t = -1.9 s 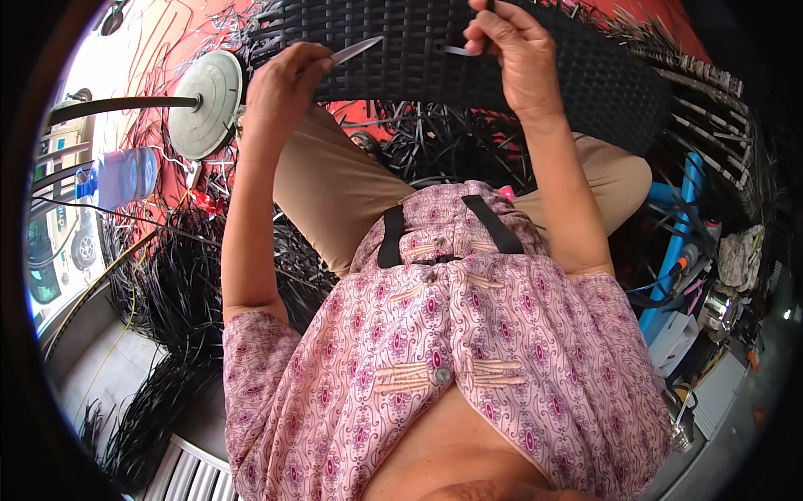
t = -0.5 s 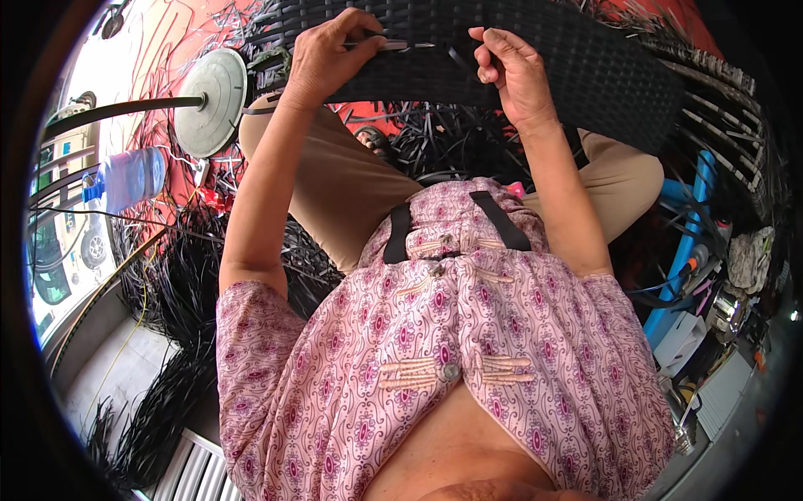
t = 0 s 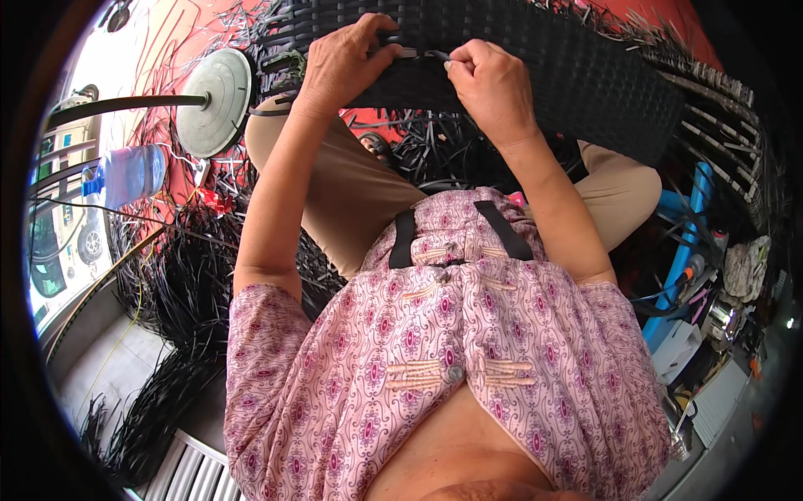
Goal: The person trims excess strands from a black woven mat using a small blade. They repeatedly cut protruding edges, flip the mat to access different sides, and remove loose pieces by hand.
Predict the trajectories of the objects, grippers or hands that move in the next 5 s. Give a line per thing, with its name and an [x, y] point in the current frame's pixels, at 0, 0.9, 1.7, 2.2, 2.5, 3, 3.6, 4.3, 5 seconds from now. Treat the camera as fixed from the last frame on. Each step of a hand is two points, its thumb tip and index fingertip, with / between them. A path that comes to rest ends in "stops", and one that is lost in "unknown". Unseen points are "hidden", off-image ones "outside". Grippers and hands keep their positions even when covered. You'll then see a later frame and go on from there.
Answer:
black woven mat: [487, 63] [491, 53] [492, 49] [472, 48] [465, 50] [474, 51] [482, 55] [482, 51] [474, 51]
small metal blade: [404, 53] hidden [393, 51] [355, 43] [338, 42] [345, 54] [347, 47] [371, 50] [368, 50]
black plastic weaving strip: [439, 55] [428, 47] [422, 45] [384, 38] [376, 37] [425, 30] [425, 23] [423, 26] [390, 55]
left hand: [397, 49]/[389, 26] [427, 56]/[403, 31] [398, 51]/[386, 31] [341, 43]/[323, 35] [340, 46]/[327, 32] [331, 56]/[331, 29] [333, 46]/[328, 23] [358, 47]/[343, 32] [362, 46]/[347, 32]
right hand: [452, 60]/[459, 62] [430, 50]/[438, 43] [433, 51]/[421, 30] [397, 34]/[393, 20] [387, 42]/[377, 33] [433, 15]/[416, 21] [433, 16]/[415, 23] [429, 18]/[415, 20] [390, 52]/[411, 51]

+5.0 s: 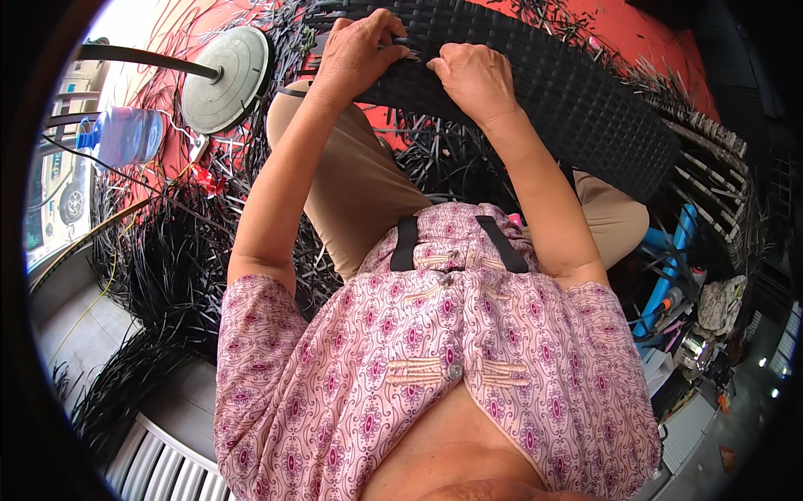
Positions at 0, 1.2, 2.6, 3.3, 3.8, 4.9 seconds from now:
black woven mat: [512, 78] [518, 78] [511, 77] [513, 75] [550, 87] [517, 71]
small metal blade: [408, 55] [410, 34] [340, 36] [360, 46] [350, 57] [364, 48]
black plastic weaving strip: [428, 65] [425, 53] [446, 50] [452, 69] hidden [482, 52]
left hand: [403, 51]/[392, 34] [410, 56]/[394, 29] [323, 38]/[315, 43] [353, 43]/[338, 28] [340, 55]/[321, 41] [354, 43]/[337, 28]
right hand: [429, 61]/[447, 65] [429, 54]/[426, 40] [472, 3]/[460, 13] [493, 45]/[479, 45] [471, 60]/[462, 59] [496, 55]/[481, 55]

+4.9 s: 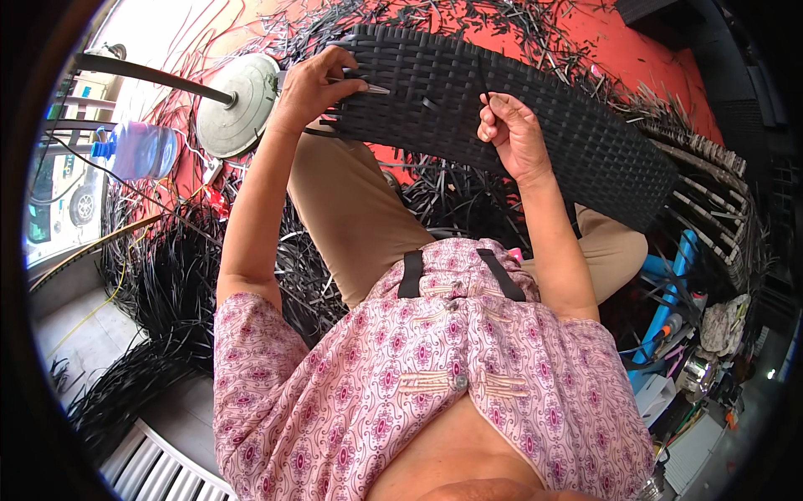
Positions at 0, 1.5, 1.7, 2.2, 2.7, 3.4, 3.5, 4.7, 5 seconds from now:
black woven mat: [514, 115] [501, 114] [502, 113] [505, 113] [502, 113] [492, 110] [492, 110] [480, 103] [482, 104]
small metal blade: [373, 89] [379, 85] [357, 77] [361, 63] [324, 60] [252, 60] [281, 64] [318, 66] [328, 65]
black plastic weaving strip: [483, 95] [403, 94] [391, 93] [394, 95] [407, 92] [367, 56] [396, 82] [366, 83] [366, 83]
left hand: [363, 85]/[347, 68] [376, 81]/[367, 71] [339, 68]/[333, 64] [383, 86]/[362, 65] [338, 81]/[331, 66] [286, 60]/[285, 51] [306, 67]/[306, 60] [324, 83]/[336, 69] [331, 79]/[328, 57]
right hand: [496, 97]/[483, 98] [409, 97]/[422, 102] [397, 92]/[414, 93] [395, 94]/[413, 93] [403, 99]/[404, 78] [360, 50]/[358, 52] [377, 62]/[390, 67] [382, 84]/[392, 91] [379, 86]/[392, 93]

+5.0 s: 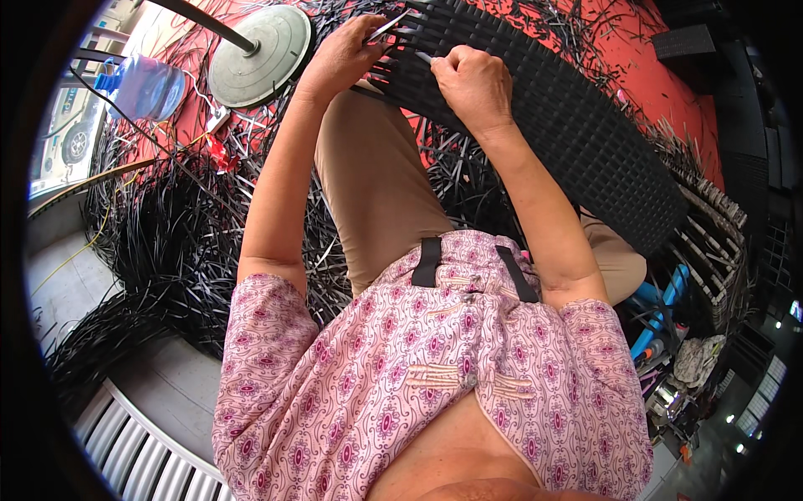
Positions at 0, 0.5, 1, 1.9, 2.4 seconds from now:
small metal blade: [384, 28] [371, 29] [376, 33] [369, 19] [311, 21]
black plastic weaving strip: [424, 56] [423, 57] [421, 56] [399, 48] hidden
left hand: [384, 43]/[385, 20] [391, 49]/[391, 31] [389, 52]/[385, 41] [386, 44]/[393, 31] [330, 31]/[330, 28]
right hand: [438, 62]/[448, 72] [439, 62]/[446, 72] [429, 59]/[443, 67] [401, 56]/[424, 52] [464, 152]/[469, 153]

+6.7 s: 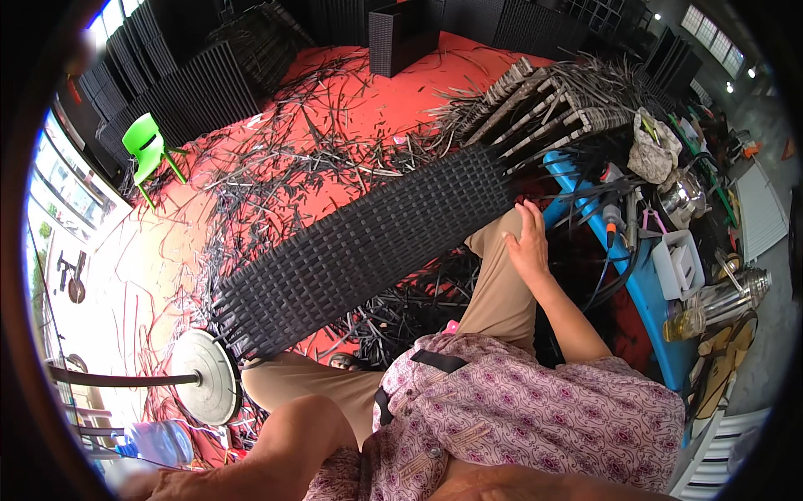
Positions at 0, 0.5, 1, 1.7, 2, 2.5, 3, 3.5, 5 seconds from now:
right hand: [508, 234]/[520, 204] [495, 244]/[505, 214] [468, 260]/[470, 242] [391, 457]/[378, 449] [401, 452]/[382, 441] [416, 450]/[395, 435] [418, 455]/[404, 437] [418, 455]/[407, 435] [464, 290]/[459, 254]

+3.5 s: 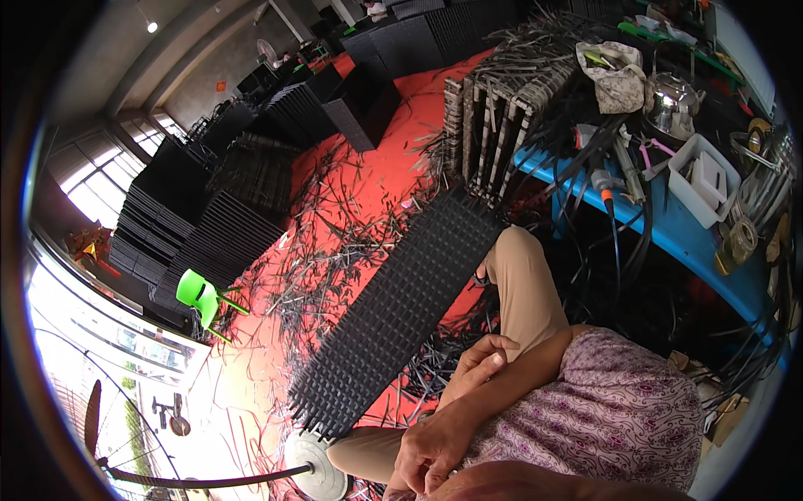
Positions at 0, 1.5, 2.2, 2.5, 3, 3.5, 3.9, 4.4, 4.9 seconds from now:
black woven mat: [394, 313] [394, 313] [405, 312] [405, 316] [412, 312] [408, 310] [403, 312] [403, 314] [409, 308]
left hand: [499, 354]/[513, 347] [413, 242]/[392, 225] [398, 241]/[396, 233] [406, 261]/[396, 244] [381, 203]/[356, 168] [404, 243]/[390, 241] [407, 252]/[392, 254] [410, 254]/[389, 248] [406, 255]/[402, 242]
right hand: [430, 490]/[427, 475] [464, 338]/[455, 306] [415, 321]/[414, 285] [410, 321]/[407, 290] [411, 324]/[407, 293] stops

